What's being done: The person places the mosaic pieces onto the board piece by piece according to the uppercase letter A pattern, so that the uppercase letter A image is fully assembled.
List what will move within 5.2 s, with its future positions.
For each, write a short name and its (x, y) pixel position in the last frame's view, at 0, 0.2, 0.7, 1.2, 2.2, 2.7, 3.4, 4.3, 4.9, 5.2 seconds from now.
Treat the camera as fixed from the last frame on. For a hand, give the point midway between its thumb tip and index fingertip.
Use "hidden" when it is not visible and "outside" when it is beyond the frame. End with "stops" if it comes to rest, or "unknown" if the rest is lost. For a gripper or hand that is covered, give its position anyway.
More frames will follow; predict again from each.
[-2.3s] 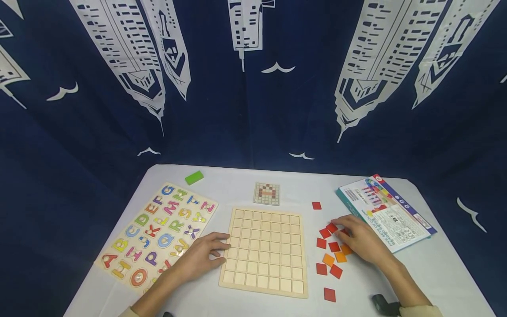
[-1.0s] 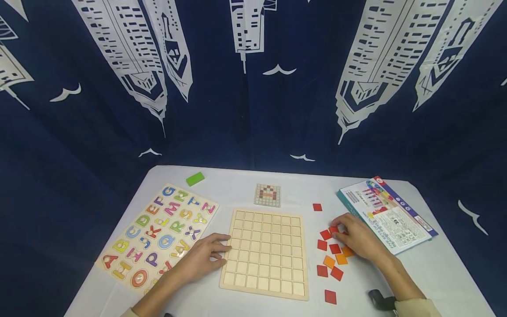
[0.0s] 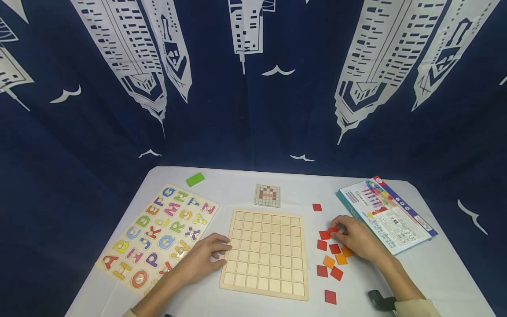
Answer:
red square mosaic tile: (334, 231) (333, 231) (333, 231) (331, 232) (319, 229) (302, 228) (286, 226) (273, 218) (268, 218) (268, 218)
right hand: (336, 232) (335, 232) (334, 232) (333, 232) (321, 228) (306, 227) (289, 223) (276, 215) (272, 215) (272, 216)

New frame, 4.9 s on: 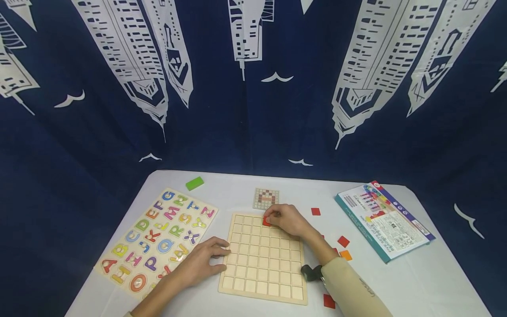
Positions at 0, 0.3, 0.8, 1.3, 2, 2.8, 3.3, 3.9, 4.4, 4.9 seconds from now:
right hand: (271, 219) (271, 220) (270, 219) (270, 220) (271, 220) (271, 220) (271, 220) (279, 216) (298, 213) (315, 212)

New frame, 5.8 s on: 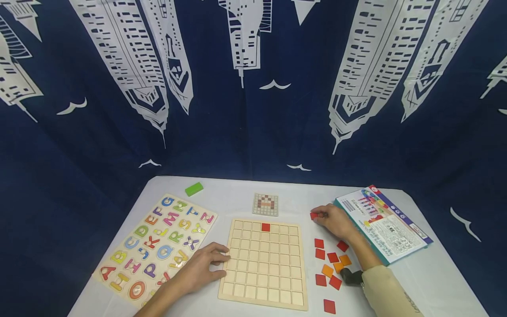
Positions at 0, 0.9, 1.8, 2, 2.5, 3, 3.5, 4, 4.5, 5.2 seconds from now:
red square mosaic tile: (314, 215) (314, 215) (314, 216) (314, 216) (314, 216) (314, 217) (312, 217) (304, 219) (292, 223) (275, 228)
right hand: (318, 216) (318, 217) (318, 217) (318, 217) (318, 217) (318, 217) (317, 218) (309, 218) (296, 222) (279, 226)

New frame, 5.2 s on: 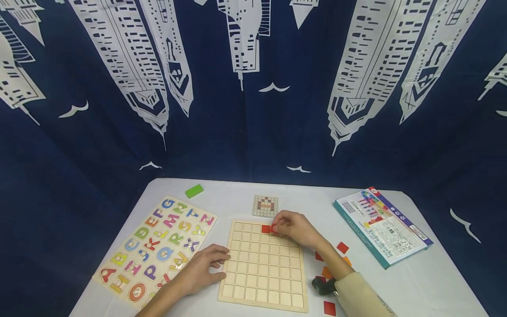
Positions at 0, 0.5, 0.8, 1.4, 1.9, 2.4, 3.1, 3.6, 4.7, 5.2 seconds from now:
red square mosaic tile: (275, 229) (266, 233) (262, 236) (257, 237) stops
right hand: (279, 227) (271, 230) (266, 234) (262, 235) (260, 235) (259, 235) (259, 234) (260, 234) (264, 233) (295, 232)

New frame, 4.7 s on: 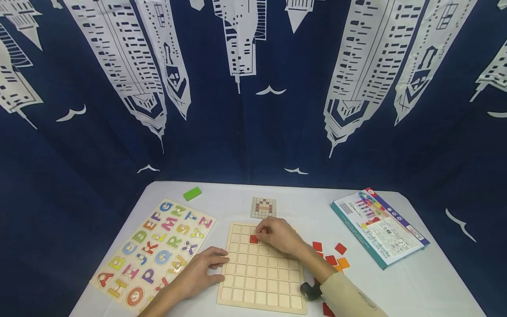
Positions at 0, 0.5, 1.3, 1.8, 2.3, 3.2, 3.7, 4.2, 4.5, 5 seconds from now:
red square mosaic tile: (317, 247) (317, 247) (317, 247) (317, 246) (318, 244) (310, 241) (297, 242) (283, 243) (279, 243) (276, 243)
right hand: (262, 235) (293, 234) (320, 246) (321, 246) (322, 245) (315, 240) (300, 240) (286, 240) (283, 240) (280, 241)

